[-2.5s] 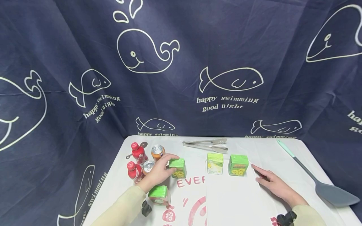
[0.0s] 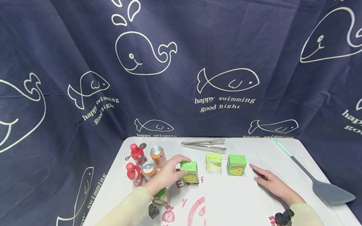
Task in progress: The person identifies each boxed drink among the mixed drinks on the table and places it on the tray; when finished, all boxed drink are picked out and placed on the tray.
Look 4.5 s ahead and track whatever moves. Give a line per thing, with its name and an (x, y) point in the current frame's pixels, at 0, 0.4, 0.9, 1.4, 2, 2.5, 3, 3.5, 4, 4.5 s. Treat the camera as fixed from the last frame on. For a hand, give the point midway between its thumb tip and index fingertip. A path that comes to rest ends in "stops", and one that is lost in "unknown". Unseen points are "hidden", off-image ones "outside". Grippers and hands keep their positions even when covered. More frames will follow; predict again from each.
green and yellow drink carton: (189, 172) (196, 175) (208, 177) (221, 182) (236, 185) (242, 187) stops
left hand: (193, 167) (201, 170) (212, 172) (226, 177) (242, 179) (248, 181) stops

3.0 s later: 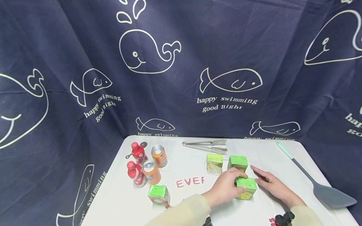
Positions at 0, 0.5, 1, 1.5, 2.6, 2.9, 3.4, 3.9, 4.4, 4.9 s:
left hand: (251, 184) (251, 184) (251, 185) (249, 184) (201, 181) (189, 184) (172, 187) (162, 193) (157, 193) (157, 193)

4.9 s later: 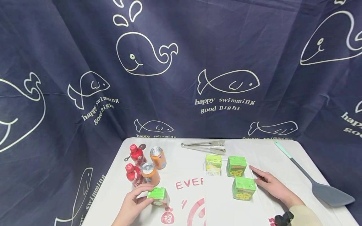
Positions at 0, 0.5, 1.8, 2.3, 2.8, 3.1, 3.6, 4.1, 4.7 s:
green-topped juice carton: (157, 196) (157, 195) (159, 197) (168, 197) (178, 196) (182, 196) (192, 196) (204, 195) (218, 195)
left hand: (156, 195) (156, 196) (157, 196) (166, 194) (176, 193) (182, 192) (193, 191) (205, 190) (218, 191)

